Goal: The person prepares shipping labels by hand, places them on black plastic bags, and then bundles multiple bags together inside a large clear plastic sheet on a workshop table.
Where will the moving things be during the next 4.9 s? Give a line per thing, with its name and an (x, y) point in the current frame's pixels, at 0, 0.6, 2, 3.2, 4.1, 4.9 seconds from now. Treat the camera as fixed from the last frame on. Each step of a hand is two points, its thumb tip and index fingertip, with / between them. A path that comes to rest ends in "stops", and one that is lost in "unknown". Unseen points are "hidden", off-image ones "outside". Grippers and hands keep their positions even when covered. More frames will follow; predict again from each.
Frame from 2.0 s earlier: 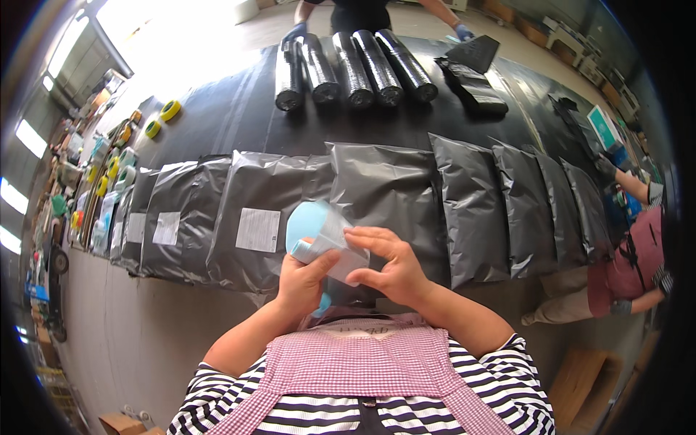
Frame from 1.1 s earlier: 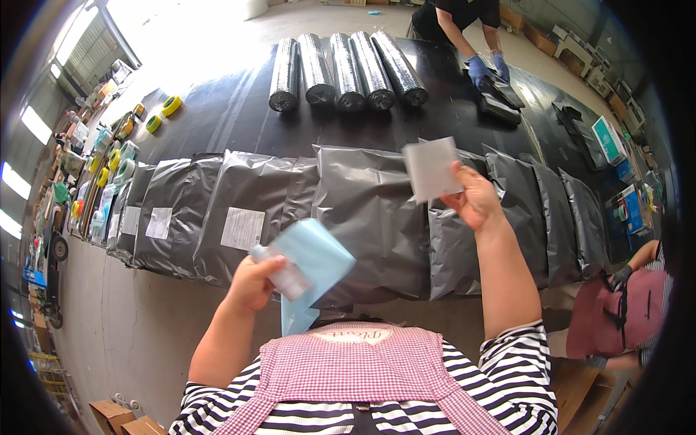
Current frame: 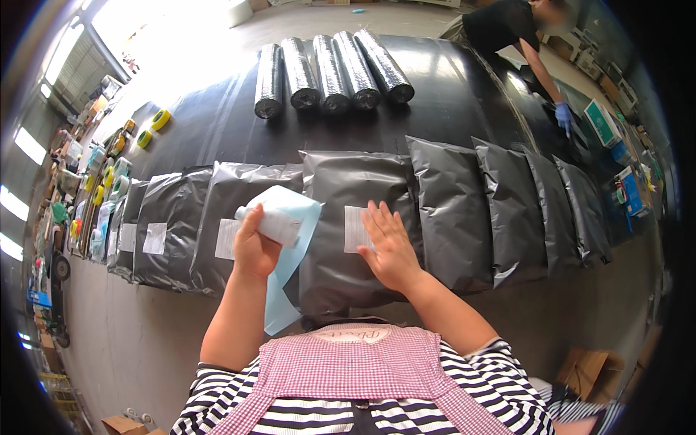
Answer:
roll of shipping labels: (272, 224) (327, 245) (366, 270) (415, 250) (465, 274) (458, 278)
white shipping label: hidden (347, 240) (440, 242) (475, 221) stops
white shipping label: hidden hidden hidden hidden (502, 258) (501, 274)
light blue backing paper strip: (287, 261) (355, 215) (375, 284) (402, 246) (485, 226) (489, 313)
left hand: (255, 206)/(270, 198) (333, 235)/(345, 221) (375, 268)/(379, 262) (410, 235)/(414, 220) (489, 267)/(481, 244) (471, 273)/(467, 256)
right hand: (357, 251)/(363, 215) (381, 234)/(389, 236) (453, 231)/(444, 238) (468, 259)/(464, 232) (494, 242)/(492, 239) (498, 295)/(504, 269)

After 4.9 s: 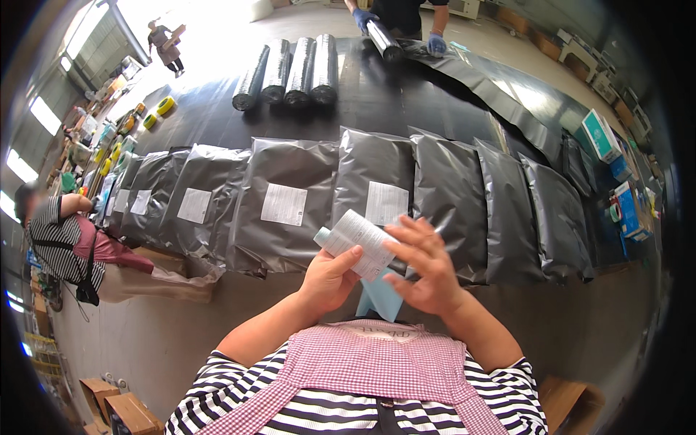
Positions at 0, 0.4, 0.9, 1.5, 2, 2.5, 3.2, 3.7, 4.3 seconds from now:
roll of shipping labels: (346, 250) (358, 255) (375, 266) (368, 252) (364, 261) (401, 247) (446, 260) (458, 259) (494, 258)
white shipping label: (364, 243) (372, 250) (460, 222) (471, 200) (475, 207) stops
white shipping label: hidden hidden hidden hidden hidden hidden (467, 242) (463, 256) (504, 251)
light blue backing paper strip: (381, 296) (384, 302) (414, 266) (404, 277) (390, 272) (416, 287) (488, 221) (481, 243) (469, 275)
left hand: (357, 246)/(362, 232) (381, 266)/(385, 251) (389, 272)/(393, 254) (371, 240)/(370, 231) (368, 249)/(369, 240) (409, 239)/(405, 229) (473, 256)/(470, 233) (455, 257)/(459, 243) (503, 266)/(508, 257)
right hand: (388, 276)/(389, 245) (389, 265)/(392, 247) (482, 210)/(472, 214) (466, 222)/(466, 197) (471, 254)/(458, 236) (450, 273)/(434, 251) (489, 223)/(488, 218) (468, 284)/(477, 246) (514, 262)/(516, 249)

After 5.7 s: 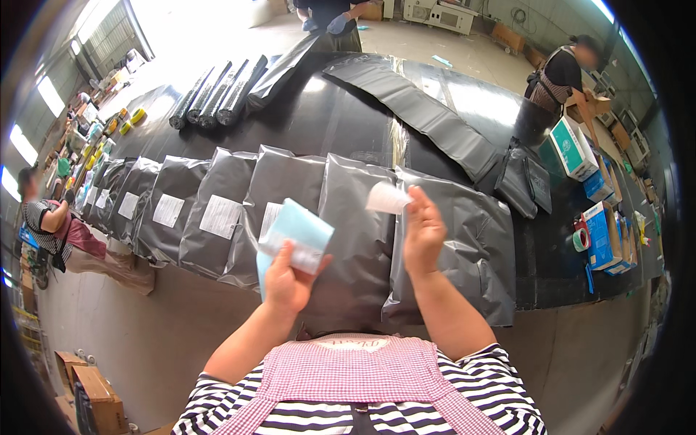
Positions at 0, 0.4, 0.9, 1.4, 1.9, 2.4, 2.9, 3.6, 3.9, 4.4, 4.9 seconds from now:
roll of shipping labels: (291, 250) (303, 246) (318, 178) (331, 199) (332, 213) (305, 211) (308, 222) (340, 289) (342, 274) (360, 285) (377, 291)
white shipping label: (388, 198) (383, 173) (374, 201) (367, 237) (364, 250) stops
white shipping label: hidden hidden hidden hidden hidden hidden hidden (377, 273) (363, 271) (388, 299) (453, 259)
light blue backing paper strip: (283, 245) (298, 237) (301, 184) (297, 209) (295, 214) (303, 226) (295, 232) (302, 282) (285, 284) (296, 288) (330, 277)
left hand: (287, 241)/(293, 229) (299, 233)/(314, 223) (310, 163)/(328, 154) (333, 188)/(349, 185) (337, 208)/(349, 205) (307, 199)/(320, 196) (313, 208)/(322, 205) (341, 277)/(361, 253) (351, 269)/(354, 254) (381, 290)/(382, 278) (391, 285)/(393, 275)
right hand: (411, 204)/(413, 191) (406, 173)/(407, 166) (387, 212)/(389, 197) (376, 263)/(374, 246) (370, 278)/(370, 258) (358, 270)/(363, 240) (356, 312)/(343, 296) (407, 241)/(405, 241) (386, 303)/(387, 265) (392, 291)/(389, 278) (457, 247)/(448, 255)

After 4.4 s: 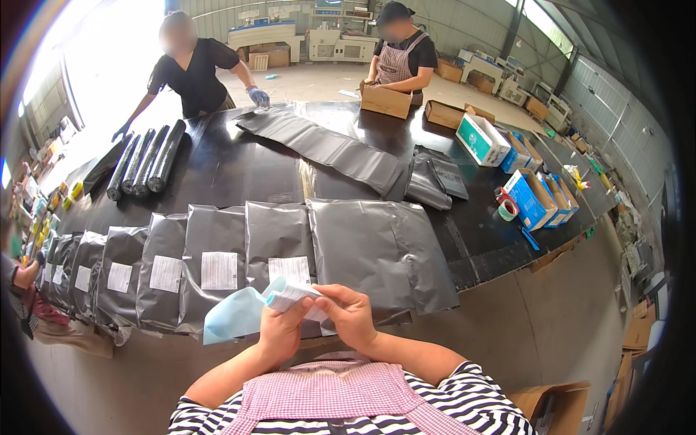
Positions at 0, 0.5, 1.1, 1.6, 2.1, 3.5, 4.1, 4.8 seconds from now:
roll of shipping labels: (289, 301) (307, 304) (279, 295) (286, 299) (289, 298) (312, 320) (297, 339) (262, 379)
white shipping label: (306, 298) (355, 260) (379, 243) (368, 266) stops
light blue backing paper strip: (236, 314) (253, 304) (240, 279) (243, 279) (247, 279) (267, 309) (310, 325) (286, 335)
left hand: (307, 300)/(306, 290) (316, 296)/(318, 288) (273, 283)/(274, 276) (282, 289)/(282, 283) (286, 287)/(287, 282) (322, 304)/(320, 304) (307, 323)/(306, 325) (268, 364)/(265, 368)
right hand: (318, 299)/(313, 290) (369, 250)/(364, 260) (386, 263)/(384, 246) (376, 286)/(370, 271) (367, 285)/(362, 254) (331, 307)/(336, 300) (360, 315)/(345, 319) (328, 348)/(333, 344)

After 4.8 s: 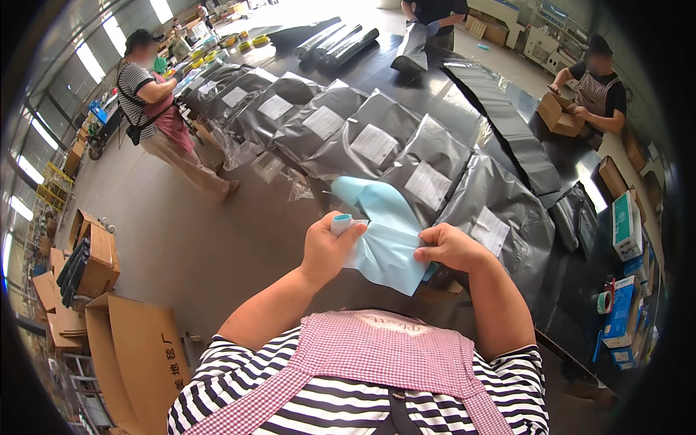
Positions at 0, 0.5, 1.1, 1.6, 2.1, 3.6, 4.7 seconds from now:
roll of shipping labels: (345, 236) (246, 227) (293, 252) (373, 248) (406, 273) (644, 317) hidden
light blue backing paper strip: (386, 231) (391, 271) (414, 262) stops
left hand: (361, 228)/(355, 230) (252, 209)/(250, 211) (299, 230)/(297, 234) (377, 232)/(385, 235) (423, 265)/(428, 258) (607, 331)/(608, 324) (503, 387)/(496, 372)
right hand: (414, 257)/(420, 259) (402, 303)/(410, 301) (446, 279)/(454, 277) (386, 260)/(382, 259) (423, 282)/(416, 281) (640, 326)/(640, 322) (580, 291)/(571, 283)

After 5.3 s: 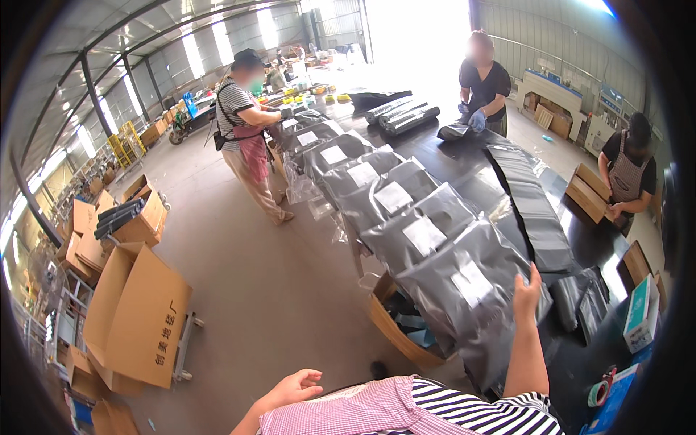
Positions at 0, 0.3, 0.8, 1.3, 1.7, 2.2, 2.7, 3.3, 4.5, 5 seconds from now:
left hand: (321, 385)/(317, 372) (287, 330)/(283, 323) (254, 287)/(254, 285) (237, 239)/(240, 238) (208, 263)/(204, 267) (208, 231)/(207, 231) (157, 246)/(152, 239) (158, 258)/(153, 254) (189, 196)/(192, 198) (208, 180)/(210, 182)
right hand: (516, 277)/(530, 264) (395, 226)/(402, 198) (380, 198)/(401, 183) (363, 176)/(381, 166) (346, 172)/(359, 162) (279, 184)/(283, 182) (268, 236)/(276, 235) (262, 235)/(267, 238) (230, 196)/(229, 198) (243, 202)/(246, 206)

